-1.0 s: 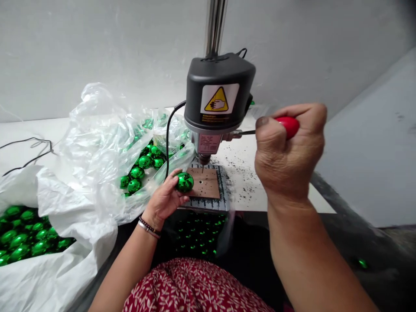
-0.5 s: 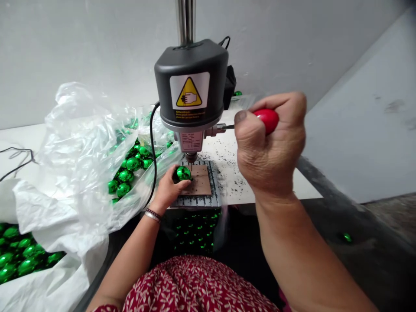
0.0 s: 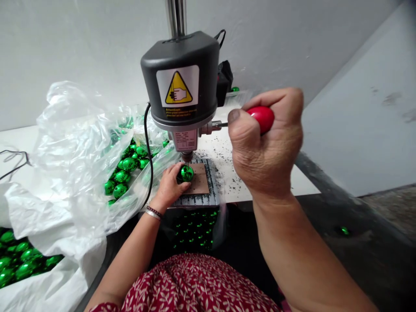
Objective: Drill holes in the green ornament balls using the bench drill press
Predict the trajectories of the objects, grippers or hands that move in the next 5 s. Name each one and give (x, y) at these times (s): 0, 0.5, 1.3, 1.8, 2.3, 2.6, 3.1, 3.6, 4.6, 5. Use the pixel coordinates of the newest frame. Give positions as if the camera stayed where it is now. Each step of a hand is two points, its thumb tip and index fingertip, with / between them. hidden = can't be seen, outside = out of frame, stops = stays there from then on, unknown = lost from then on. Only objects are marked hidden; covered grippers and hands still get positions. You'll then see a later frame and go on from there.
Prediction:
drill press lever with red knob: (259, 120) (259, 121) (260, 119) (261, 120) (258, 140) (254, 150) (245, 166) (261, 111) (264, 112) (260, 112)
green ornament ball: hidden hidden hidden hidden hidden hidden hidden hidden (130, 161) (162, 177)
left hand: (186, 183)/(185, 163) (191, 179)/(187, 167) (186, 173)/(186, 166) (192, 182)/(189, 165) (193, 183)/(191, 165) (194, 183)/(193, 168) (194, 183)/(192, 169) (193, 188)/(189, 173) (136, 163)/(130, 154) (159, 174)/(163, 167)
right hand: (235, 108)/(244, 114) (232, 108)/(244, 112) (232, 109)/(242, 114) (231, 108)/(242, 115) (235, 131)/(244, 139) (234, 141)/(237, 148) (230, 157)/(231, 159) (238, 101)/(242, 110) (234, 107)/(242, 107) (234, 103)/(243, 107)

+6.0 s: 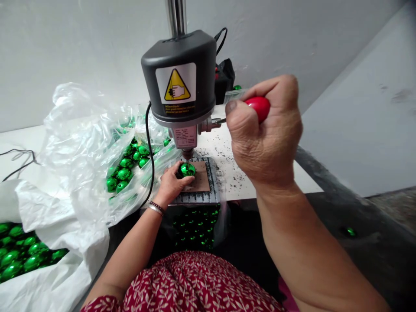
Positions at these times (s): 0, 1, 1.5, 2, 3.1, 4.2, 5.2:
drill press lever with red knob: (257, 109) (250, 147) (239, 167) (262, 89) (262, 93) (256, 91) (257, 122)
green ornament ball: (187, 170) (191, 173) (192, 173) (190, 185) hidden hidden hidden
green ornament ball: hidden hidden hidden hidden (131, 168) (183, 170) (191, 172)
left hand: (191, 177)/(188, 166) (195, 181)/(191, 167) (194, 182)/(190, 167) (192, 197)/(189, 178) (135, 174)/(132, 169) (188, 172)/(179, 165) (194, 180)/(189, 165)
right hand: (231, 98)/(240, 106) (231, 137)/(237, 141) (226, 156)/(228, 159) (231, 77)/(240, 93) (234, 85)/(238, 91) (225, 83)/(244, 89) (232, 113)/(241, 118)

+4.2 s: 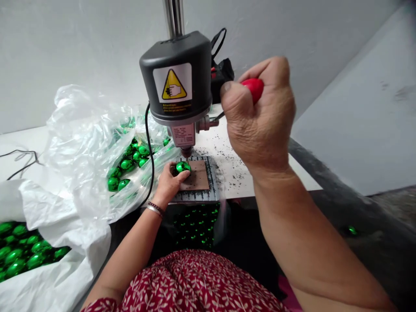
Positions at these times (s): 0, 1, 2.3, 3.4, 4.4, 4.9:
drill press lever with red knob: (252, 90) (253, 119) (245, 149) (257, 92) (254, 92) (253, 84)
green ornament ball: (183, 169) (191, 171) (192, 171) hidden hidden hidden
left hand: (188, 171)/(179, 165) (194, 179)/(189, 164) (195, 180)/(191, 167) (134, 169)/(137, 163) (179, 174)/(179, 170) (186, 169)/(185, 167)
right hand: (221, 82)/(239, 88) (229, 112)/(238, 116) (228, 140)/(232, 143) (237, 88)/(234, 92) (227, 87)/(238, 93) (222, 80)/(245, 81)

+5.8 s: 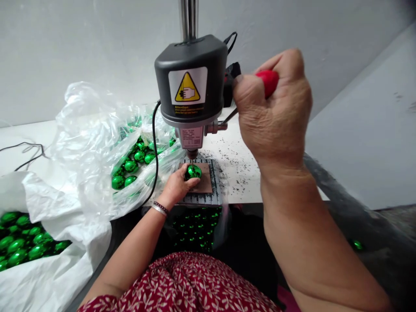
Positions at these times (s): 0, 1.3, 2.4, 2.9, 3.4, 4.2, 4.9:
drill press lever with red knob: (266, 83) (255, 152) (267, 98) (269, 97) (270, 99) (265, 98) (266, 98)
green ornament ball: (193, 173) (194, 174) (191, 179) (193, 209) hidden hidden hidden
green ornament ball: (130, 182) (130, 182) (130, 182) (130, 182) (131, 181) (166, 174) (186, 172)
left hand: (196, 180)/(192, 167) (197, 181)/(195, 169) (195, 186)/(190, 175) (195, 224)/(193, 198) (129, 181)/(131, 177) (164, 171)/(167, 163) (190, 180)/(186, 164)
right hand: (232, 78)/(256, 82) (238, 139)/(243, 144) (246, 88)/(251, 96) (248, 89)/(250, 100) (244, 88)/(247, 98) (235, 91)/(247, 97) (238, 84)/(249, 97)

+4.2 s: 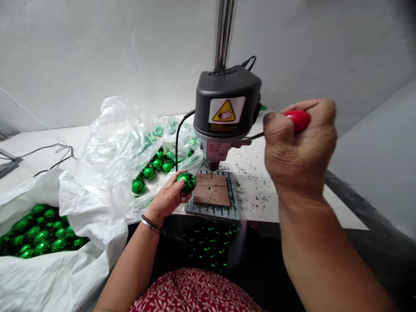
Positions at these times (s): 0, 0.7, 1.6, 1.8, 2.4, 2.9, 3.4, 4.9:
drill press lever with red knob: (296, 120) (298, 120) (300, 127) (300, 133) (300, 154) (296, 159) (299, 152) (282, 178)
green ornament ball: (187, 183) (204, 183) (210, 185) stops
left hand: (187, 179)/(187, 172) (208, 191)/(203, 175) (215, 192)/(212, 176) (215, 193)/(212, 177) (217, 194)/(214, 178) stops
right hand: (266, 112)/(276, 118) (270, 107)/(280, 119) (270, 119)/(281, 124) (274, 125)/(280, 134) (273, 146)/(278, 151) (270, 152)/(276, 157) (275, 143)/(277, 148) (264, 164)/(268, 169)

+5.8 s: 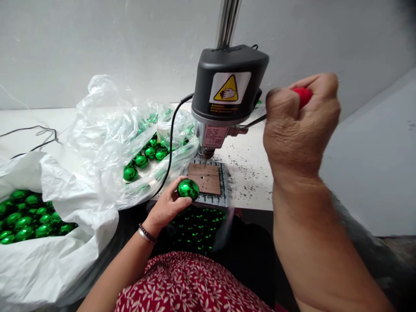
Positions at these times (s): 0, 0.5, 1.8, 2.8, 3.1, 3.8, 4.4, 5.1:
drill press lever with red knob: (300, 96) (302, 97) (301, 110) (301, 112) (300, 112) stops
green ornament ball: (188, 191) (190, 208) (200, 220) hidden hidden hidden hidden hidden
green ornament ball: (130, 173) (130, 173) (130, 173) (140, 163) (157, 167) (188, 171) (196, 169) (204, 173)
left hand: (193, 199)/(190, 180) (186, 223)/(193, 191) (199, 237)/(195, 199) (144, 168)/(140, 163) (151, 160)/(160, 161) (192, 171)/(188, 164) (205, 171)/(195, 164) (208, 180)/(204, 164)
right hand: (275, 88)/(283, 99) (277, 89)/(284, 99) (281, 99)/(280, 111) (275, 105)/(276, 104) (276, 98)/(276, 105) (277, 98)/(284, 108) (275, 99)/(283, 106) (272, 100)/(283, 107)

